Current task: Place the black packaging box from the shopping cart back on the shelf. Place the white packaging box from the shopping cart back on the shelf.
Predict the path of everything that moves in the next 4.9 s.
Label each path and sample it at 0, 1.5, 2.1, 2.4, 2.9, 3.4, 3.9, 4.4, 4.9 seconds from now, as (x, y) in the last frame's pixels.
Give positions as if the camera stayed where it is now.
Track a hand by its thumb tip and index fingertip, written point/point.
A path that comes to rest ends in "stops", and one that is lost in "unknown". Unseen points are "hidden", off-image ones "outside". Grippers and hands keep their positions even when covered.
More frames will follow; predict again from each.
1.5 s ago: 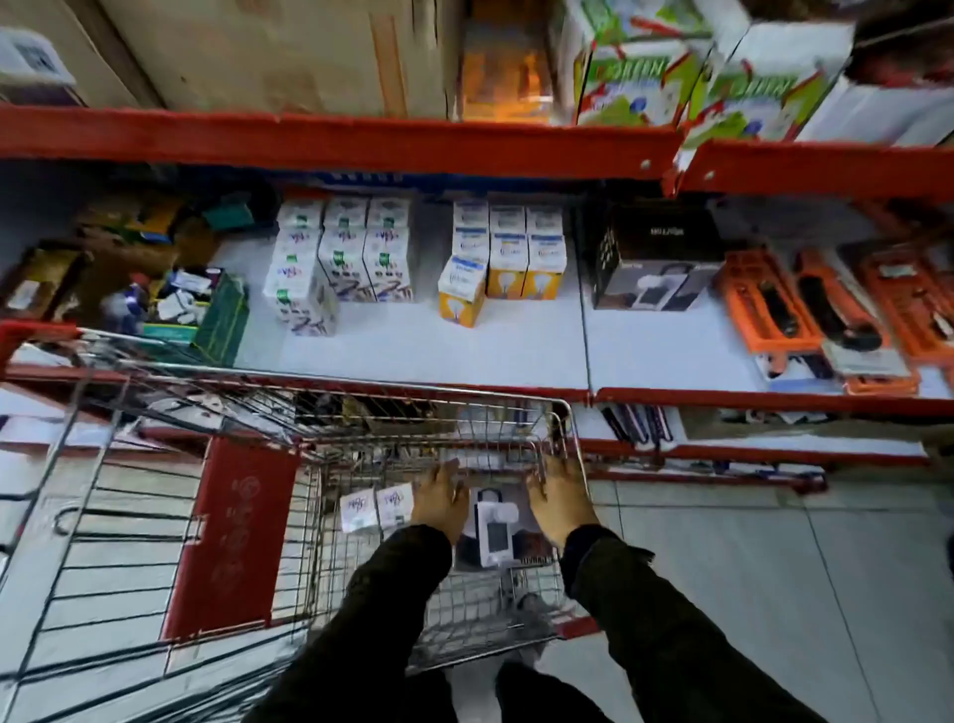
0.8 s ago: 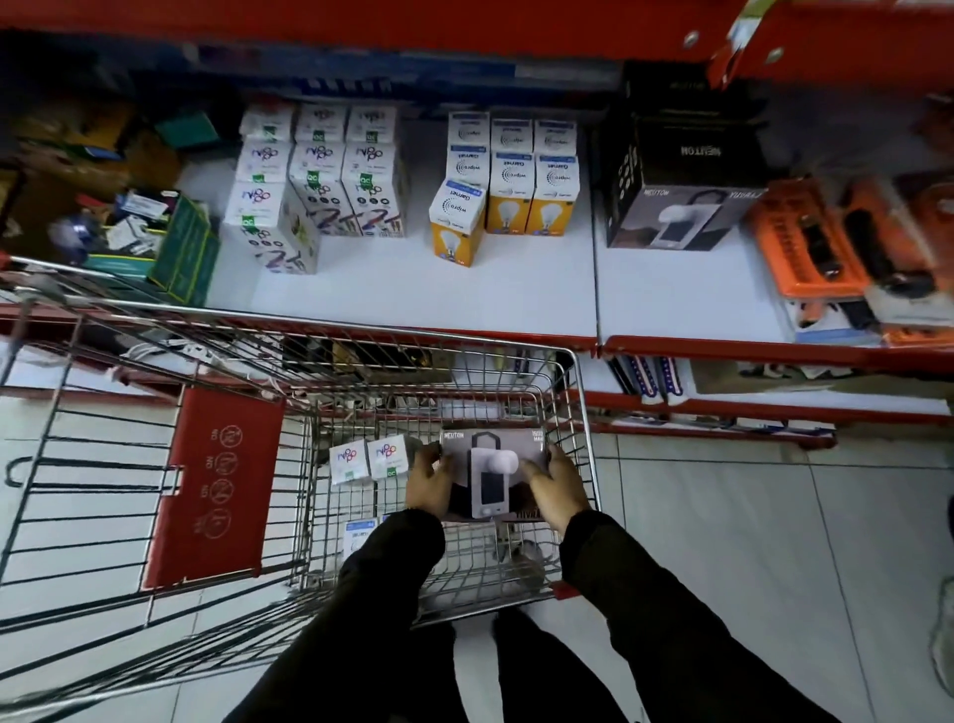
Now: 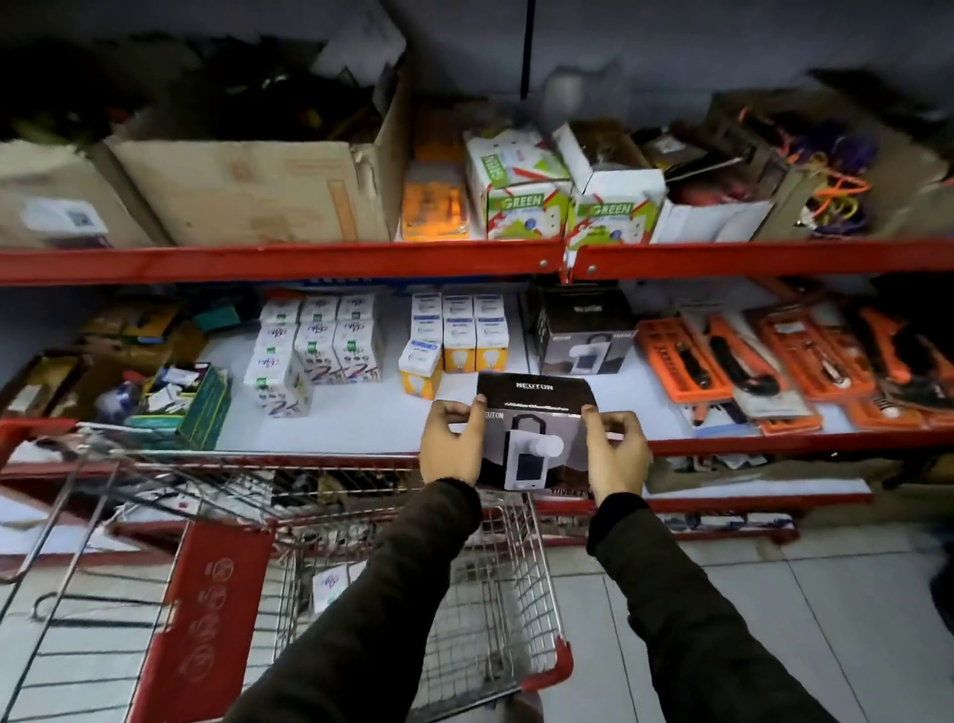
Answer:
black Neuton box: (534, 434) (615, 387) stops
white Nippo box: (329, 589) (329, 589) (339, 582) (339, 584) (313, 555) (284, 442) (314, 380) stops
white Nippo box: (358, 572) hidden (362, 575) (366, 577) (355, 547) (344, 447) (349, 375) stops
left hand: (481, 395)/(473, 414) (400, 499)/(401, 482) (330, 607)/(334, 554) (328, 603)/(335, 561) (305, 585)/(308, 529) (278, 473)/(279, 414) (294, 390)/(313, 353) (286, 383)/(307, 347) (304, 472)/(308, 437)
right hand: (590, 408)/(594, 425) (461, 498)/(460, 480) (376, 579)/(360, 546) (377, 585)/(363, 552) (350, 578)/(346, 521) (332, 480)/(335, 420) (349, 391)/(344, 354) (358, 388)/(342, 358) (344, 464)/(343, 440)

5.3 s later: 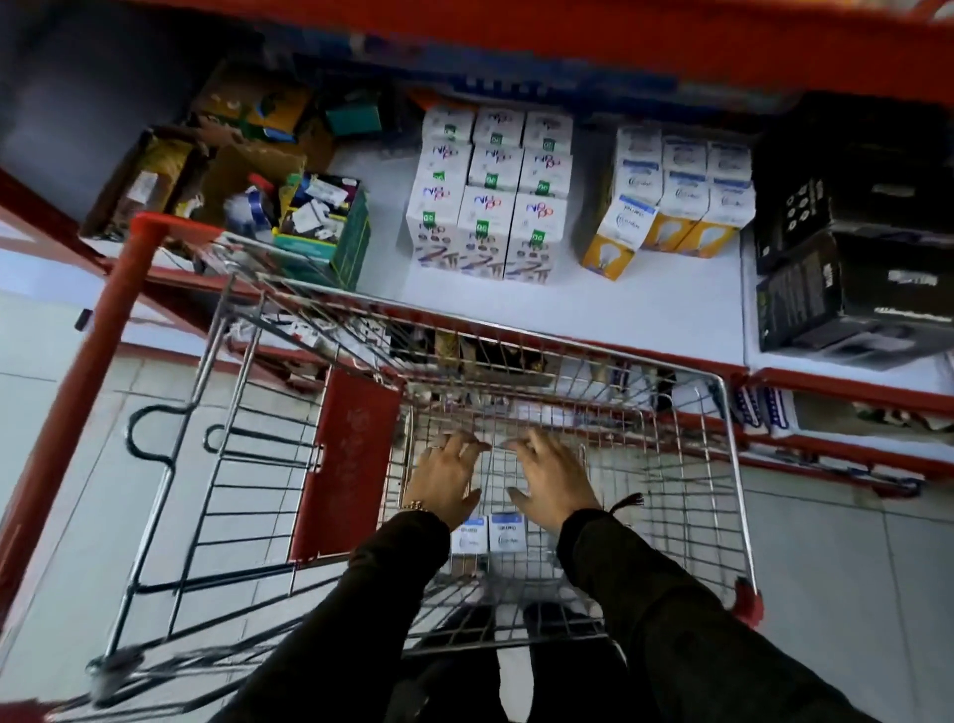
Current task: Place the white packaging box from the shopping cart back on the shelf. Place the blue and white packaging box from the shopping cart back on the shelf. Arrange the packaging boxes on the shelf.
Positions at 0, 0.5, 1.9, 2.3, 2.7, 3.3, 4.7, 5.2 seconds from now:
blue, white and yellow bulb box: (470, 535) (479, 540) (703, 264) (696, 252) (672, 260) (677, 239) stops
blue, white and yellow bulb box: (507, 532) (505, 539) (733, 272) (731, 264) (715, 269) (725, 244) stops
left hand: (480, 488)/(483, 443) (469, 543)/(475, 502) (679, 274)/(705, 225) (697, 272)/(706, 215) (678, 250)/(649, 299) (685, 225)/(654, 244) (575, 253)/(561, 275) (485, 223)/(491, 255)
right hand: (510, 489)/(507, 442) (513, 531)/(509, 508) (745, 301)/(738, 248) (736, 282)/(755, 231) (730, 267)/(706, 281) (735, 246)/(722, 258) (705, 267)/(686, 290) (549, 225)/(545, 236)

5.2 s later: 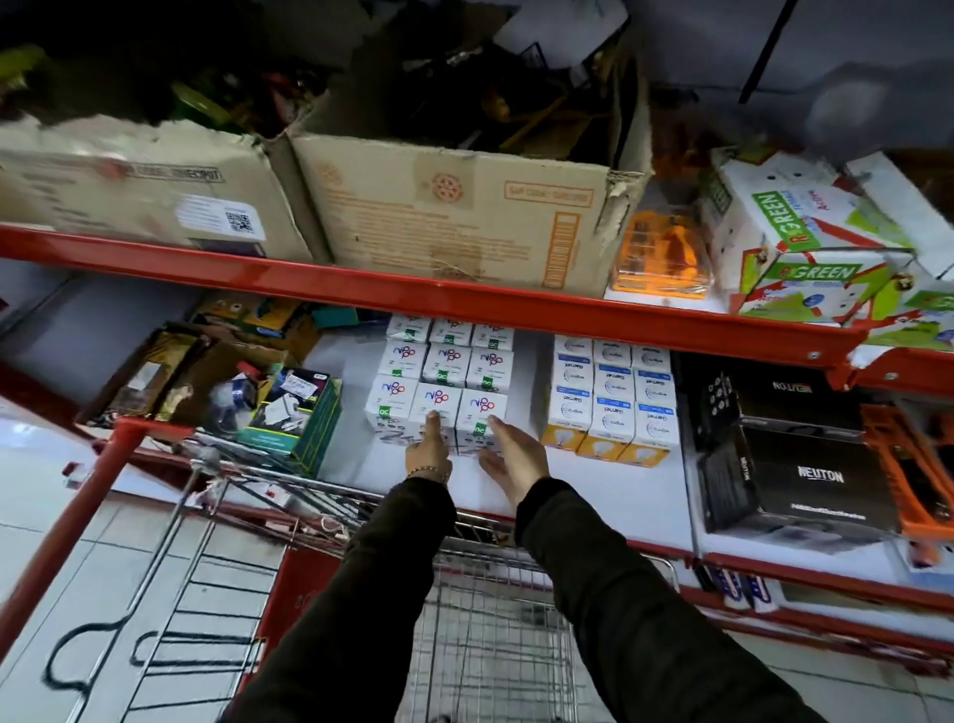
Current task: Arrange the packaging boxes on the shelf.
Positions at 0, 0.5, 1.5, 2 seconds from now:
left hand: (435, 414)/(444, 437) (437, 408)/(440, 436) (718, 498)/(712, 496) (779, 500)/(752, 482)
right hand: (487, 422)/(488, 426) (485, 418)/(495, 422) (846, 556)/(855, 558) (873, 516)/(872, 513)

